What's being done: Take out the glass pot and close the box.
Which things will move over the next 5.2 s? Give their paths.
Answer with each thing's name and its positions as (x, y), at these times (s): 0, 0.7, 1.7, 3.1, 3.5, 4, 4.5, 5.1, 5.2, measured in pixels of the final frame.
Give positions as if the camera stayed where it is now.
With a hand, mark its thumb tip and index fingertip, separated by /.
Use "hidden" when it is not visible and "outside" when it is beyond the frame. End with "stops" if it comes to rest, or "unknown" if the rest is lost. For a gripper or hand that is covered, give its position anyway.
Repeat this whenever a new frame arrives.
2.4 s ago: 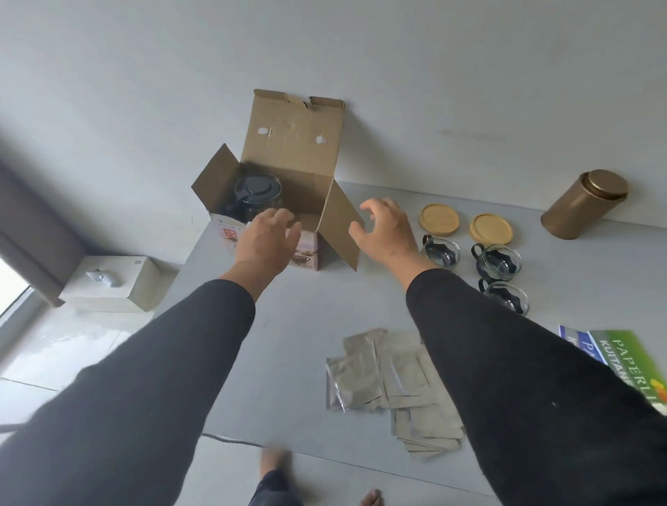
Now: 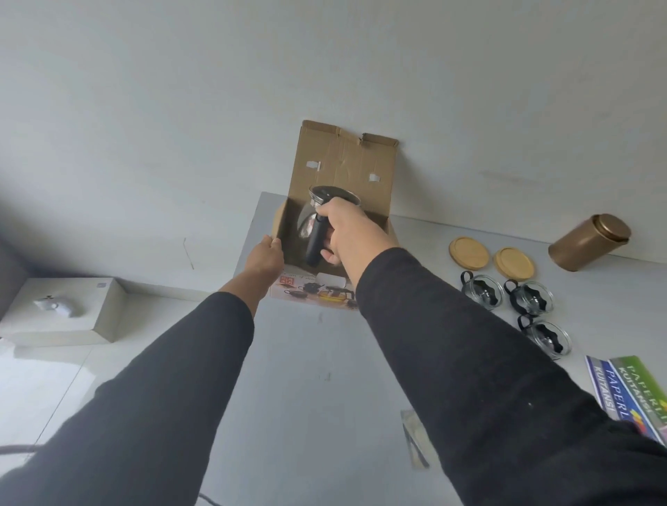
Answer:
red cardboard box: (328, 256) (336, 245) (335, 252) (292, 257) (282, 252) (293, 252) (292, 248) (288, 268) (288, 267)
glass pot with black lid and handle: (327, 214) (455, 205) (451, 268) (447, 262) stops
left hand: (273, 239)/(273, 243) (294, 256)/(254, 257) (299, 266)/(268, 267) (226, 269)/(240, 233) (225, 224)/(238, 224) (234, 163)/(234, 183) (214, 155)/(246, 171) (237, 271)/(245, 255) (235, 271)/(245, 256)
right hand: (312, 212)/(318, 220) (443, 227)/(442, 225) (450, 287)/(447, 288) (356, 285)/(372, 276) (340, 249)/(333, 266) (352, 190)/(347, 204) (389, 171)/(364, 189) (354, 280)/(349, 258) (359, 282)/(354, 257)

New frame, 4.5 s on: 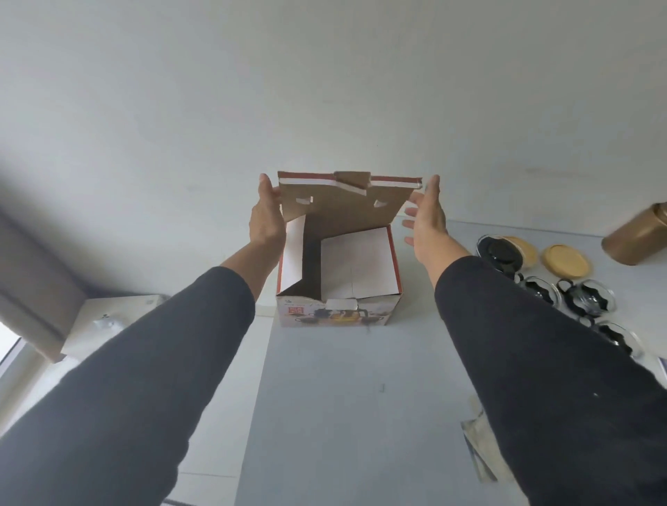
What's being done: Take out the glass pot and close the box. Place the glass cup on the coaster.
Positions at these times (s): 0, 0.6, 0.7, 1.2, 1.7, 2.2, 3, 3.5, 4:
red cardboard box: (339, 261) (339, 276) (339, 276) (340, 274) (339, 273) (336, 270) (360, 210) (358, 210) (353, 213)
left hand: (262, 178)/(290, 190) (289, 288)/(295, 272) (287, 288)/(295, 272) (287, 287)/(294, 279) (295, 292)/(298, 285) (295, 292)/(297, 282) (316, 210)/(316, 195) (318, 210)/(304, 199) (334, 214)/(314, 215)
right hand: (433, 179)/(405, 197) (404, 290)/(396, 267) (408, 291)/(401, 266) (406, 292)/(396, 278) (352, 325)/(363, 310) (351, 292)/(366, 273) (374, 219)/(414, 212) (375, 218)/(408, 211) (411, 204)/(449, 196)

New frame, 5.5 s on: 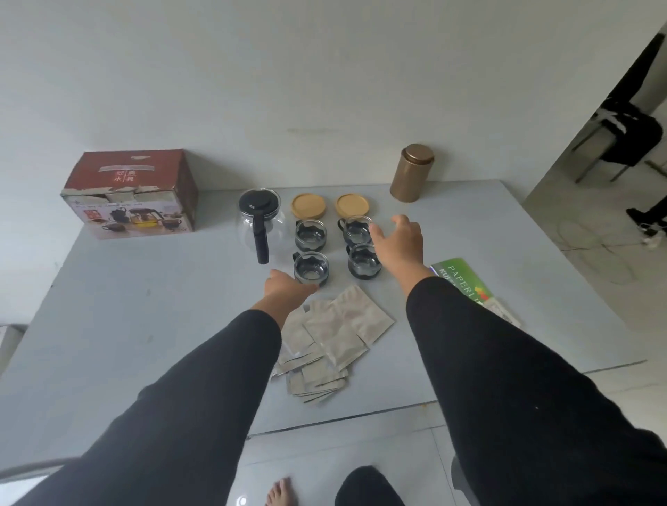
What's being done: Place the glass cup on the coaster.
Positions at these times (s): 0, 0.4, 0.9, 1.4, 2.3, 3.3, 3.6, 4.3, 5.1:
glass cup with black handle: (357, 231) (357, 231) (359, 225) (358, 224) (411, 237) (409, 231) stops
round wooden coaster: (352, 206) (352, 206) (352, 206) (352, 206) (352, 206) (349, 202) (352, 219) (350, 229) (356, 234)
left hand: (317, 284)/(278, 279) (328, 295)/(277, 284) (328, 303)/(270, 281) stops
right hand: (374, 223)/(394, 217) (365, 215)/(376, 205) (348, 231)/(360, 213) (345, 238)/(357, 217) (390, 251)/(405, 232) (343, 214)/(353, 192) (343, 231)/(360, 207) (341, 243)/(361, 220) (382, 243)/(395, 221)

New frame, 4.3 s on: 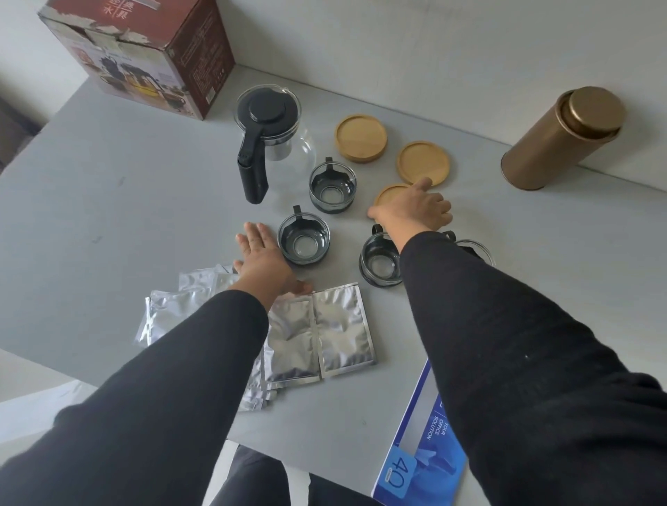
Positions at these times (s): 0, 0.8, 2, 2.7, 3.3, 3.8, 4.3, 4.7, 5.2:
glass cup with black handle: (472, 255) (472, 255) (429, 147) stops
glass cup with black handle: (380, 262) (380, 262) (380, 262) (380, 262) (381, 251) (401, 196) (398, 201) (387, 202) (387, 202)
right hand: (374, 214)/(423, 191) (426, 247)/(472, 219) (414, 156)/(444, 132) (390, 196)/(428, 159) (367, 264)/(398, 219) (388, 214)/(420, 167) (384, 212)/(415, 164) (331, 207)/(334, 152) (337, 212)/(343, 156)

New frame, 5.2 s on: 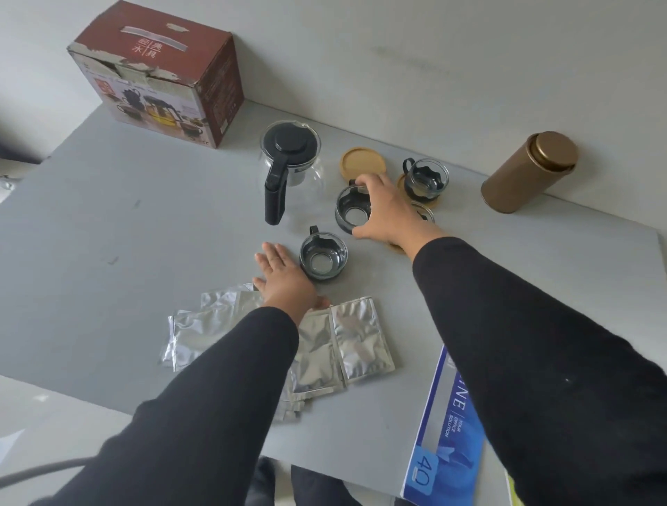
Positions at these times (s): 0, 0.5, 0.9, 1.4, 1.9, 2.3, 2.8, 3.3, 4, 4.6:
glass cup with black handle: (355, 209) (395, 278) (400, 292) (398, 290) (398, 290) (398, 290) (398, 290) (398, 290) (397, 286) (384, 182)
round wooden coaster: (364, 164) (364, 164) (364, 164) (364, 164) (360, 165) (359, 165) (347, 208) (342, 216) (346, 221) (346, 221)
right hand: (354, 231)/(357, 182) (398, 303)/(397, 250) (402, 314)/(402, 263) (373, 246)/(378, 203) (358, 183)/(367, 149) (349, 182)/(366, 147) (342, 232)/(350, 182) (340, 236)/(347, 189) (374, 299)/(411, 264) (370, 203)/(392, 159)

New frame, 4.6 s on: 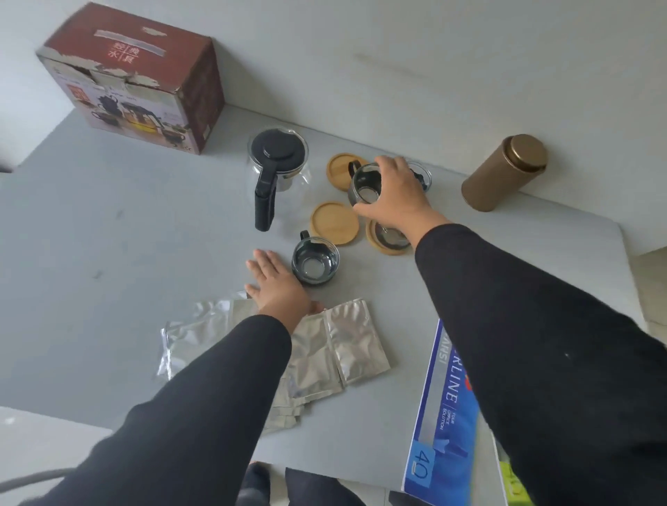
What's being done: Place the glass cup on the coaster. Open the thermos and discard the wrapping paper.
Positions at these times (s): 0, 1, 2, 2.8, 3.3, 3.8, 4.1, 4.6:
glass cup with black handle: (368, 185) (354, 161) stops
glass cup with black handle: (315, 260) (315, 260) (324, 234) (333, 210) stops
left hand: (320, 307)/(264, 252) (322, 306)/(265, 252) (319, 304)/(262, 249) (318, 303)/(261, 248) (318, 283)/(263, 237) (432, 226)/(413, 196) (502, 201)/(476, 155) (527, 187)/(495, 149)
right hand: (356, 206)/(375, 162) (340, 175)/(361, 137) (314, 251)/(326, 206) (324, 224)/(333, 181) (352, 211)/(376, 169) (497, 204)/(536, 172) (547, 172)/(575, 149) (510, 150)/(530, 137)

